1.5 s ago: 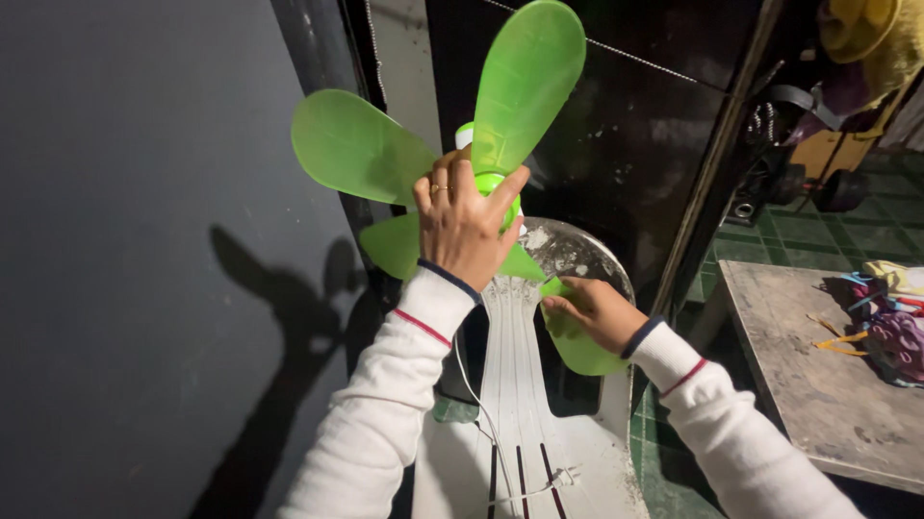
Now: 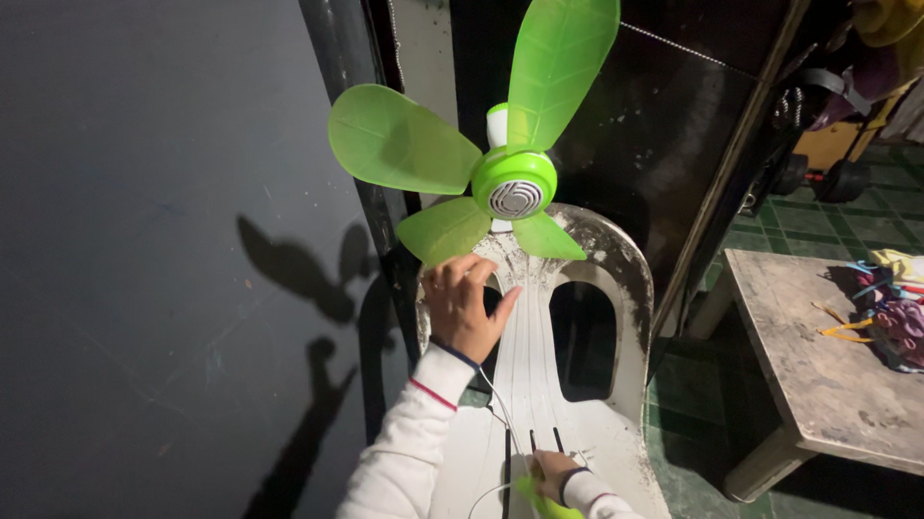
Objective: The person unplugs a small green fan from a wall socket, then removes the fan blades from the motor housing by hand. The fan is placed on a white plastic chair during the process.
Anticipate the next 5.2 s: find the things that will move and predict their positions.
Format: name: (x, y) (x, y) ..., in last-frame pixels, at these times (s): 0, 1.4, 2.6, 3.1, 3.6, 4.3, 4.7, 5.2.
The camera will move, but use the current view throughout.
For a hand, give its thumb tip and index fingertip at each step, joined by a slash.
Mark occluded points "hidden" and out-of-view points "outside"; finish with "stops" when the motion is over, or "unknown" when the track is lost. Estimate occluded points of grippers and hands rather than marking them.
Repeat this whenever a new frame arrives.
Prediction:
green and white fan body: (513, 180) (513, 173) (534, 150) (557, 172) (675, 338) outside outside outside
green plastic fan blade: (546, 500) hidden hidden (522, 448) stops
green plastic fan blade: (549, 238) (538, 224) hidden (578, 252) (672, 466) outside outside outside
green plastic fan blade: (443, 229) (443, 203) (456, 186) (443, 222) (455, 511) outside outside outside
green plastic fan blade: (400, 140) (395, 140) (400, 146) (361, 116) (408, 243) (441, 505) (434, 517) (460, 507)
green plastic fan blade: (559, 65) (562, 45) (651, 33) (647, 44) (796, 178) (689, 401) (605, 440) (600, 444)
left hand: (520, 288)/(495, 267) (503, 198)/(493, 187) (494, 158)/(481, 142) (529, 198)/(517, 172) (538, 361)/(524, 315) outside outside outside
right hand: (534, 488)/(536, 473) (531, 210)/(530, 188) (558, 197)/(543, 174) (586, 233)/(576, 211) (689, 428)/(680, 399) outside outside outside

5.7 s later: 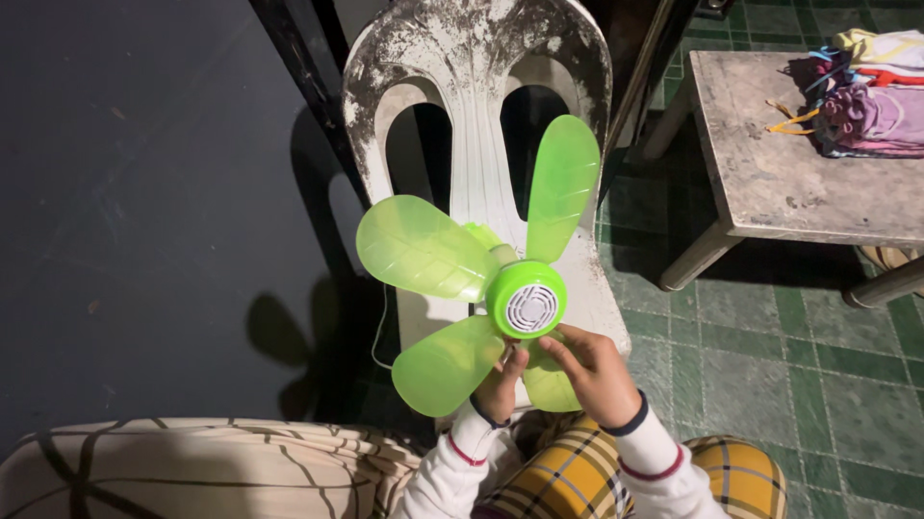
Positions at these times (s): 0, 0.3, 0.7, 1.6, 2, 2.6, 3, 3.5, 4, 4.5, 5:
green and white fan body: (524, 298) (497, 310) (494, 313) (507, 292) (513, 294) (490, 252) (503, 238) (497, 288) (499, 285) (503, 280) (504, 272)
green plastic fan blade: (550, 378) (536, 385) (530, 389) (526, 381) (541, 376) (533, 352) (535, 339) (544, 350) (556, 360) (557, 359) (569, 354)
green plastic fan blade: (448, 365) (428, 378) (418, 382) (422, 356) (442, 373) (425, 336) (431, 313) (458, 355) (468, 344) (475, 346) (480, 346)
green plastic fan blade: (424, 249) (390, 271) (390, 269) (408, 235) (407, 256) (385, 214) (406, 189) (395, 244) (406, 253) (409, 257) (417, 251)
green plastic fan blade: (562, 186) (518, 197) (523, 203) (546, 182) (533, 182) (495, 146) (522, 133) (456, 151) (450, 158) (449, 161) (464, 155)
left hand: (522, 352)/(521, 323) (522, 335)/(511, 313) (527, 380)/(511, 291) (527, 327)/(504, 263) (545, 319)/(512, 266) (525, 279)/(478, 223) (537, 428)/(508, 370) (512, 265)/(519, 254) (513, 264)/(518, 254) (513, 269)/(516, 253) (529, 270)/(530, 255)
right hand: (545, 346)/(538, 334) (524, 354)/(519, 347) (513, 357)/(503, 348) (523, 338)/(515, 339) (535, 337)/(532, 323) (511, 291)/(510, 288) (513, 281)/(516, 279) (515, 289)/(529, 283) (518, 288)/(539, 289) (522, 291)/(544, 287) (531, 291)/(557, 287)

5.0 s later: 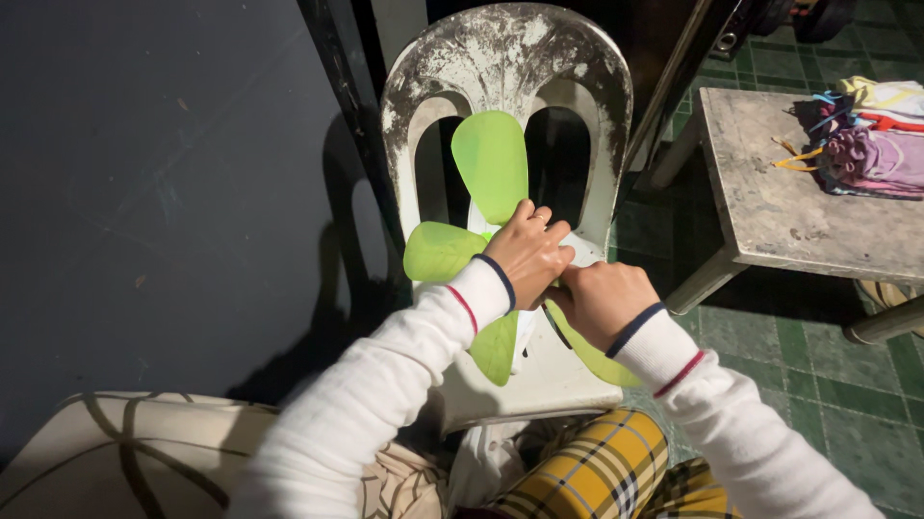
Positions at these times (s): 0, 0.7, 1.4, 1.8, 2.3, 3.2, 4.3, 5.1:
green and white fan body: (523, 277) (529, 273) (506, 268) (509, 273) (513, 265) (516, 253) (515, 266) (484, 270)
green plastic fan blade: (589, 346) (597, 339) (574, 334) (555, 340) stops
green plastic fan blade: (495, 346) (496, 333) (475, 325) (514, 297) (542, 227) (594, 198) (560, 311) (646, 369)
green plastic fan blade: (440, 252) (439, 260) (420, 276) (424, 284) (428, 286) hidden (498, 342) (455, 325)
green plastic fan blade: (491, 164) (468, 164) (437, 181) (436, 196) (426, 206) (420, 235) (429, 266) (375, 267)
left hand: (546, 277)/(548, 262) (548, 255)/(545, 245) (533, 281)/(521, 243) (524, 292)/(523, 244) (526, 286)/(519, 244) (544, 266)/(517, 235) (529, 272)/(529, 267) (467, 249)/(468, 240)
right hand: (548, 295)/(573, 293) (567, 279)/(590, 295) (562, 267)/(566, 289) (555, 290)/(555, 304) (556, 308)/(552, 311) (559, 272)/(551, 279) (540, 308)/(548, 308) (566, 301)/(573, 314)

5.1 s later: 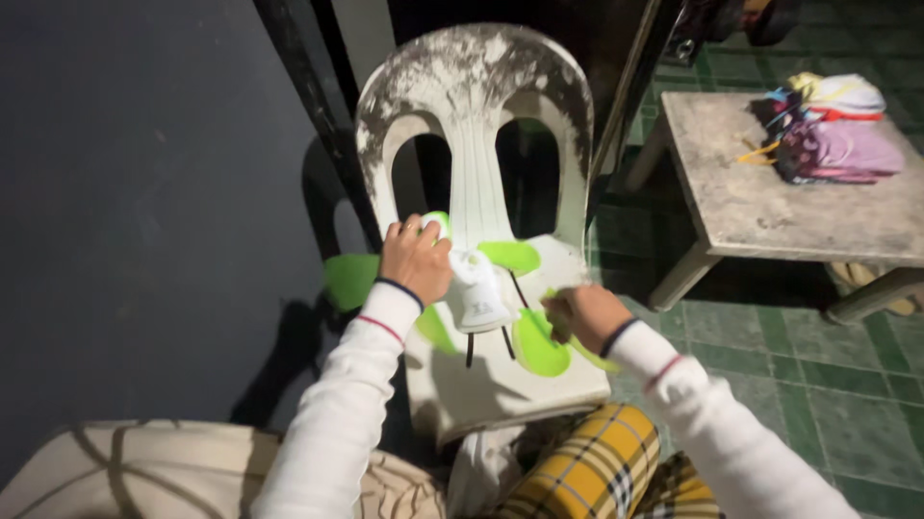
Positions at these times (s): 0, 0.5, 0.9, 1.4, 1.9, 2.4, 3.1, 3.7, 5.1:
green and white fan body: (459, 274) (478, 287) (488, 276) (490, 260) stops
green plastic fan blade: (585, 340) (562, 341) (564, 334) (562, 319) (530, 324) stops
green plastic fan blade: (435, 330) (466, 339) (503, 337) (528, 319) (533, 315) (540, 311) (532, 294) hidden hidden
green plastic fan blade: (351, 280) (373, 295) (402, 295) (413, 295) (440, 317) (467, 339) (481, 333) (492, 341) (489, 340)
left hand: (441, 255)/(441, 246) (476, 279)/(464, 251) (500, 292)/(489, 252) (510, 275)/(496, 245) (513, 273)/(494, 245) (511, 270)/(495, 243) (495, 270)/(479, 241) (493, 287)/(503, 268) (499, 278)/(497, 274)
right hand: (540, 299)/(548, 311) (550, 295)/(551, 306) (548, 310)/(548, 300) (546, 315)/(554, 300) (555, 295)/(562, 292) (531, 263)/(526, 267) (502, 298)/(508, 298) (512, 305)/(515, 297) (512, 301)/(523, 296)

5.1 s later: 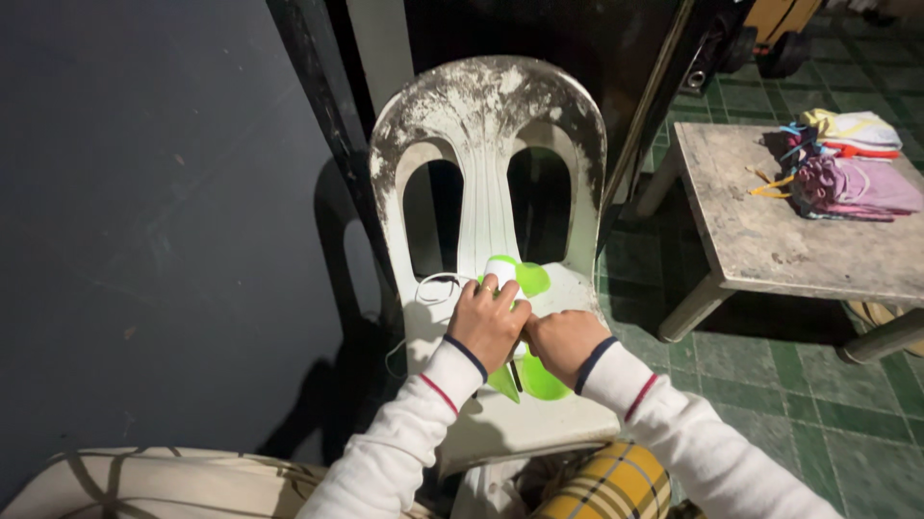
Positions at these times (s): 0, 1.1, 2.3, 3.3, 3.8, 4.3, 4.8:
green plastic fan blade: hidden hidden (587, 377) (574, 382) (568, 374) (558, 378) (558, 378)
green plastic fan blade: (504, 381) (507, 383) (503, 378) (516, 378) (543, 365) (557, 349) (552, 333)
left hand: (516, 316)/(514, 311) (517, 316)/(519, 308) (526, 325)/(513, 296) (524, 327)/(513, 292) (525, 328)/(515, 287) (523, 294)/(505, 279) (501, 342)/(521, 287)
right hand: (529, 339)/(540, 334) (542, 344)/(542, 339) (548, 345)/(561, 350) (557, 351)/(565, 331) (552, 347)/(565, 324) (535, 323)/(533, 311) (540, 334)/(546, 329)

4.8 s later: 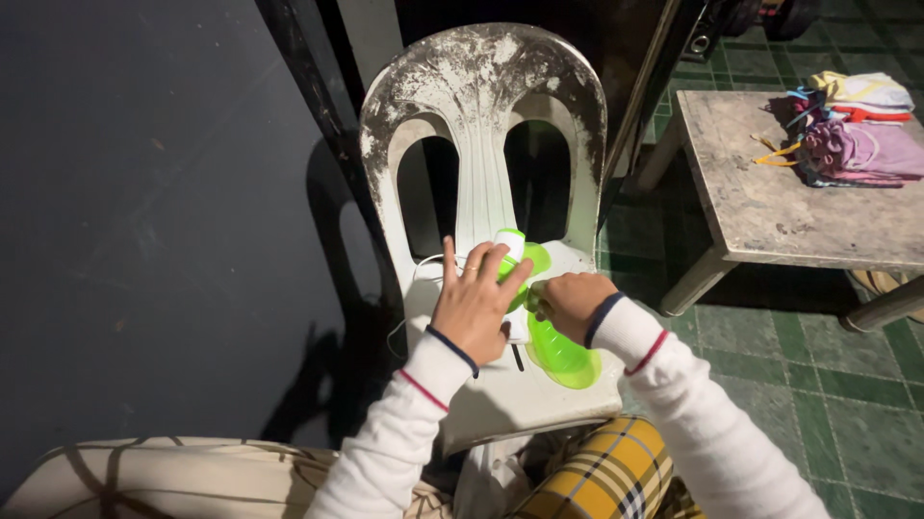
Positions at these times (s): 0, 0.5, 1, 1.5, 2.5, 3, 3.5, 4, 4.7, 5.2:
green plastic fan blade: (554, 308) hidden hidden hidden hidden hidden (586, 355) (576, 340) (573, 350) (566, 346)
left hand: (502, 319)/(521, 263) (502, 292)/(522, 275) (510, 290)/(519, 275) (514, 294)/(523, 274) (516, 294)/(524, 277) (515, 292)/(525, 277) (508, 290)/(506, 262) (537, 300)/(520, 258) (506, 288)/(487, 257) (480, 305)/(478, 284)
right hand: (542, 311)/(548, 305) (527, 308)/(532, 312) (530, 314)/(541, 303) (533, 314)/(543, 309) (528, 307)/(542, 318) (530, 305)/(542, 316) (556, 318)/(555, 325) (562, 303)/(567, 286) (571, 320)/(569, 299) (566, 318)/(571, 294)

